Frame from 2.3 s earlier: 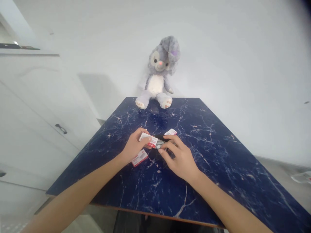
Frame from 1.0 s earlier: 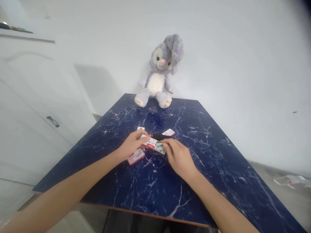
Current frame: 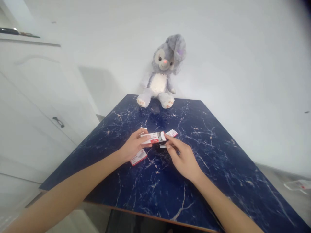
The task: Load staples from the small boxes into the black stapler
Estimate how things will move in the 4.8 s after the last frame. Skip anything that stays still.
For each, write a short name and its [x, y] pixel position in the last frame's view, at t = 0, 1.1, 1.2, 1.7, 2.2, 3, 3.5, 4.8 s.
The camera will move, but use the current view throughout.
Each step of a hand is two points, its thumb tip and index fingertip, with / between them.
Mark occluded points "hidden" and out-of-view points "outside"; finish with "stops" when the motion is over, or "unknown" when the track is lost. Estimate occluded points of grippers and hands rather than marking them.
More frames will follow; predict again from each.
red and white staple box: [151, 138] [167, 162] stops
silver strip of staples: [163, 146] [180, 138] [184, 135] [185, 134] [185, 133] [183, 133] [177, 145] hidden
left hand: [151, 136]/[148, 136] [155, 146]/[158, 144] [155, 146]/[158, 144] [151, 141]/[155, 136] [151, 141]/[156, 134] [140, 130]/[142, 124] [132, 126]/[134, 124] [153, 144]/[158, 133]
right hand: [169, 145]/[164, 135] [186, 139]/[182, 138] [188, 135]/[185, 134] [185, 137]/[185, 134] [186, 134]/[188, 134] [182, 138]/[185, 137] [179, 149]/[179, 147] [184, 142]/[182, 141]

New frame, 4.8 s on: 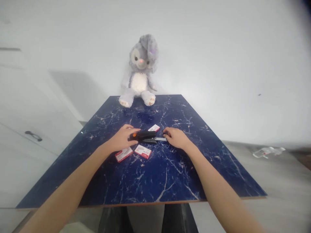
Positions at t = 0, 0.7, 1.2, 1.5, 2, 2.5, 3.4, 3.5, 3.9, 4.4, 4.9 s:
black stapler with orange button: [144, 136] [143, 138] [148, 139] [148, 141] [148, 140] [148, 141] [152, 140] [151, 141] [151, 142] [155, 142] [155, 141]
red and white staple box: [143, 151] [143, 151] [143, 151] [143, 151] [143, 151] [143, 151] [143, 151] [143, 151] [143, 151] [143, 151] [156, 176]
red and white staple box: [124, 154] [124, 154] [124, 154] [124, 154] [124, 154] [124, 154] [124, 154] [124, 157] [143, 148] [147, 149] [144, 156]
left hand: [137, 141]/[140, 130] [138, 144]/[140, 133] [142, 148]/[144, 132] [143, 148]/[146, 131] [144, 147]/[144, 131] [134, 133]/[136, 132] [135, 153]/[141, 145] [123, 164]/[136, 150] [144, 154]/[148, 143] [148, 149]/[151, 143] [160, 190]/[165, 176]
right hand: [165, 135]/[164, 134] [165, 132]/[162, 129] [168, 121]/[155, 119] [164, 126]/[160, 117] [167, 124]/[161, 121] [158, 131]/[158, 130] [159, 131]/[159, 128] [159, 130]/[159, 131] [153, 138]/[155, 139] [153, 135]/[158, 137] [153, 135]/[160, 140]

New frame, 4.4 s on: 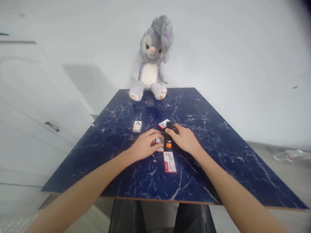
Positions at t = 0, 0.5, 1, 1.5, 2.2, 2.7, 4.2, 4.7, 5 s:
red and white staple box: [170, 162] [175, 175] [160, 145] [161, 142] [152, 149] stops
red and white staple box: [159, 144] [156, 152] stops
red and white staple box: [164, 124] [164, 124] [164, 124] [164, 124] [164, 124] [165, 123] [157, 138] [156, 140] [157, 141]
small white box with black print: [138, 126] [138, 126] [138, 126] [138, 126] [138, 126] [142, 129] [146, 129] stops
left hand: [161, 144]/[163, 138] [175, 188]/[180, 174] [160, 153]/[164, 138] [162, 152]/[162, 127] [144, 127]/[148, 119] [142, 130]/[146, 124] [149, 134]/[150, 121] [155, 148]/[158, 129] [157, 153]/[159, 127]
right hand: [166, 129]/[171, 132] [167, 129]/[173, 135] [168, 129]/[173, 135] [168, 130]/[166, 130] [171, 127]/[170, 129] [167, 126]/[167, 122] [156, 148]/[158, 134] [159, 141]/[158, 132] [168, 125]/[170, 132]

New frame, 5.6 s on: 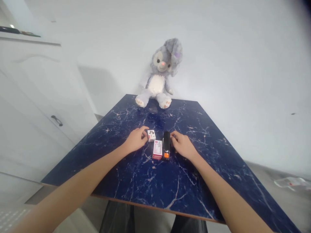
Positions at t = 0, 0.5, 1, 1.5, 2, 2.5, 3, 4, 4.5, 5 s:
black stapler with orange button: [167, 146] [167, 145] [167, 145] [205, 139] [218, 134] [222, 131] [224, 137] stops
red and white staple box: [157, 157] [157, 157] [158, 157] [199, 149] [214, 143] stops
red and white staple box: [157, 159] [157, 159] [179, 155] [200, 151] [215, 146] [214, 145] stops
red and white staple box: [157, 148] [157, 148] [158, 148] [198, 142] [212, 135] [213, 135] [213, 138] stops
small white box with black print: [151, 135] [159, 137] [161, 137] [199, 134] [211, 129] [210, 129] [206, 130] stops
left hand: [146, 137]/[150, 130] [148, 142]/[158, 135] [159, 159]/[158, 130] [202, 154]/[196, 131] [213, 150]/[207, 131] [215, 149]/[210, 132] [206, 142]/[204, 137] [155, 132]/[159, 124] [161, 136]/[170, 125] [149, 131]/[151, 125]
right hand: [173, 137]/[170, 139] [174, 139]/[169, 140] [174, 131]/[172, 135] [209, 137]/[205, 134] [239, 136]/[229, 133] [224, 138]/[230, 130] [235, 140]/[245, 131] [162, 139]/[160, 131] [163, 140]/[165, 125] [163, 140]/[164, 127]

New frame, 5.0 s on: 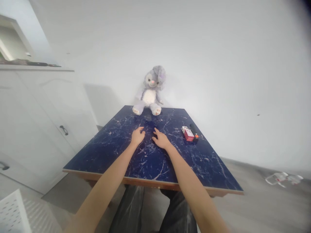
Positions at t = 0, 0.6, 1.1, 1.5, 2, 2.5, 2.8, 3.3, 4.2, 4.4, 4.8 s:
black stapler with orange button: [194, 132] [194, 132] [194, 132] [189, 130] [142, 127] [132, 128] [130, 130] [131, 130] [130, 131] [130, 131] [133, 130]
red and white staple box: [190, 138] [190, 138] [190, 138] [185, 137] [136, 134] [128, 133] [123, 132] hidden hidden hidden hidden
red and white staple box: [190, 140] [190, 140] [190, 140] [185, 140] [137, 135] [129, 135] [123, 134] hidden hidden hidden hidden
red and white staple box: [189, 133] [189, 133] [189, 133] [185, 133] [136, 130] [125, 127] [124, 127] [126, 125] stops
small white box with black print: [185, 129] [185, 129] [185, 129] [180, 128] [136, 125] [129, 124] stops
left hand: [143, 131]/[144, 127] [147, 135]/[149, 133] [154, 141]/[158, 140] [136, 131]/[139, 130] [133, 128]/[134, 126] [128, 128]/[128, 126] [123, 124]/[125, 123] [125, 125]/[127, 126] [122, 126]/[125, 127] [123, 126]/[125, 128] [129, 126]/[130, 122]
right hand: [153, 138]/[154, 128] [152, 138]/[151, 135] [172, 128]/[170, 123] [188, 128]/[187, 131] [139, 126]/[142, 130] [134, 126]/[134, 128] [136, 128]/[137, 122] [133, 132]/[133, 128] [138, 131]/[134, 127] [139, 130]/[135, 128] [137, 132]/[136, 129]

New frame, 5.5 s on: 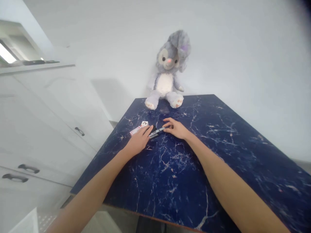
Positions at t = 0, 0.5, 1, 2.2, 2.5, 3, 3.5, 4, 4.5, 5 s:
black stapler with orange button: [155, 133] [149, 133] stops
red and white staple box: [136, 131] [136, 131] [136, 131] [134, 132] [133, 128] [133, 124] [141, 127] [148, 129] stops
left hand: [150, 137]/[154, 127] [141, 129]/[141, 122] [133, 129]/[136, 132] [135, 134]/[136, 133] [134, 129]/[134, 124] [134, 132]/[136, 121] [139, 130]/[139, 125] [139, 131]/[143, 128] stops
right hand: [165, 131]/[164, 123] [163, 132]/[156, 130] [164, 127]/[161, 126] [166, 126]/[163, 120] [166, 126]/[164, 118] [165, 125]/[163, 120] [155, 128]/[153, 125] [159, 125]/[155, 123] [157, 127]/[154, 123] [160, 124]/[156, 125]

